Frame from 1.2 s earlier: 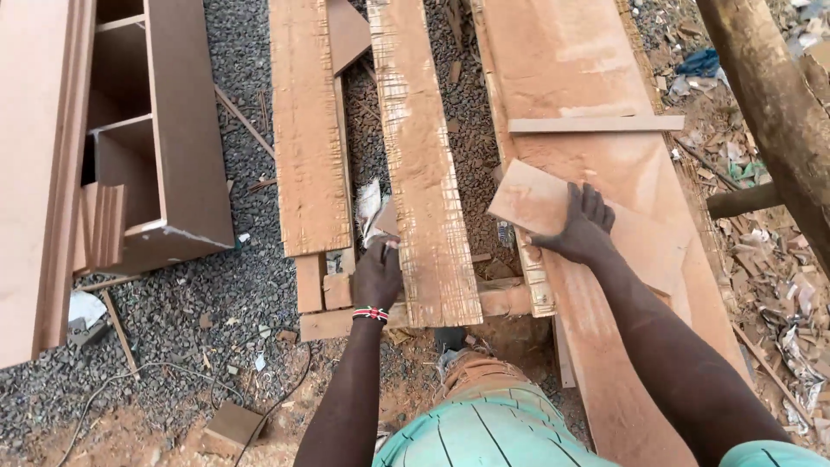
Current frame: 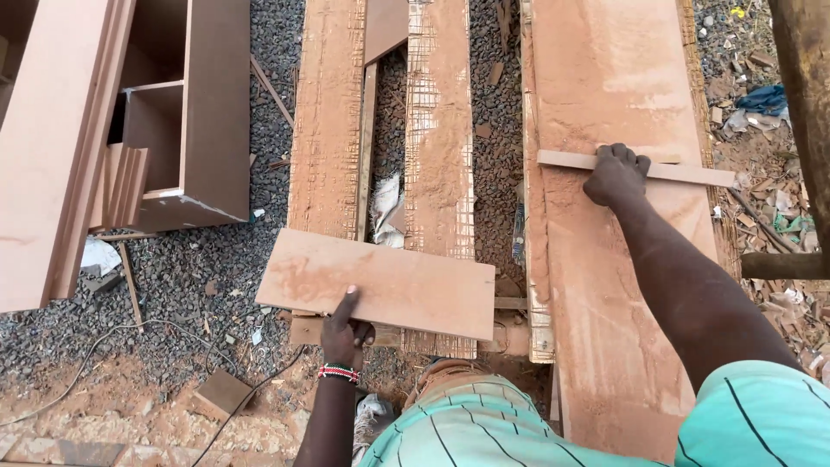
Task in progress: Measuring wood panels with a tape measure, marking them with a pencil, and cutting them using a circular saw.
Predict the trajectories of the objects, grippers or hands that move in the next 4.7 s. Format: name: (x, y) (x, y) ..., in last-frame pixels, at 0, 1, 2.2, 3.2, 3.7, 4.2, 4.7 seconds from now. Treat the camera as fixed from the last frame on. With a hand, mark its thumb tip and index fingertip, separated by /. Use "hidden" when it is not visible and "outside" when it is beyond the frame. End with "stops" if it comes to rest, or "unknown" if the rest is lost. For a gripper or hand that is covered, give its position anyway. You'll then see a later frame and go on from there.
short rectangular MDF panel: (377, 284) (293, 375) outside hidden hidden hidden hidden
narrow MDF strip: (637, 169) (278, 398) outside hidden hidden hidden hidden
thin silver pencil: hidden hidden hidden hidden (70, 200) (139, 4) outside
left hand: (351, 295)/(361, 300) (262, 386)/(298, 381) outside (164, 409)/(175, 412) (78, 202)/(90, 199) (142, 3)/(157, 8) outside
right hand: (587, 177)/(601, 153) (285, 366)/(277, 320) outside (169, 411)/(183, 392) (191, 205)/(204, 199) (221, 43)/(237, 46) outside

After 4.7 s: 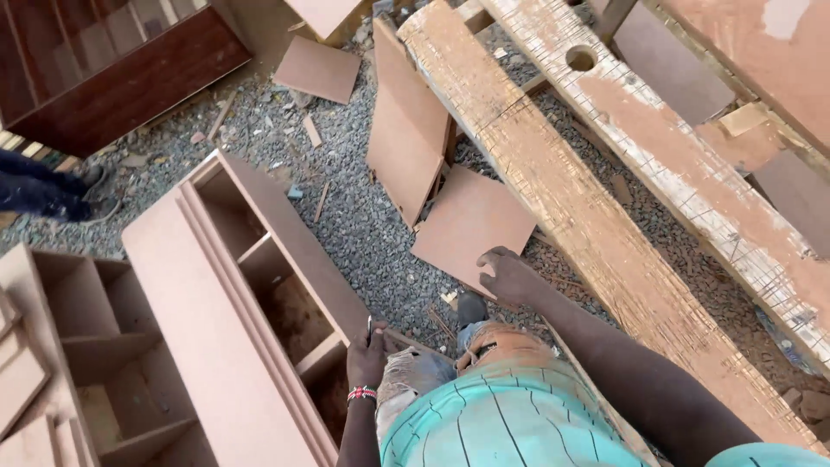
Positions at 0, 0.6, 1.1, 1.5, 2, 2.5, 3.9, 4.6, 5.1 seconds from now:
red bar clamp with blue handle: hidden hidden outside outside outside (742, 16) outside outside hidden
thin silver pencil: (368, 331) (438, 184) (490, 74) (496, 66) (490, 66) (489, 59) (763, 434) outside outside
left hand: (380, 330)/(389, 325) (439, 128)/(444, 113) (510, 79)/(508, 61) (513, 78)/(512, 58) (509, 78)/(508, 65) (504, 69)/(505, 59) (769, 465)/(779, 439) outside outside
right hand: (483, 274)/(481, 263) (531, 248)/(525, 243) (563, 68)/(557, 76) outside outside (672, 165)/(690, 158) outside outside outside

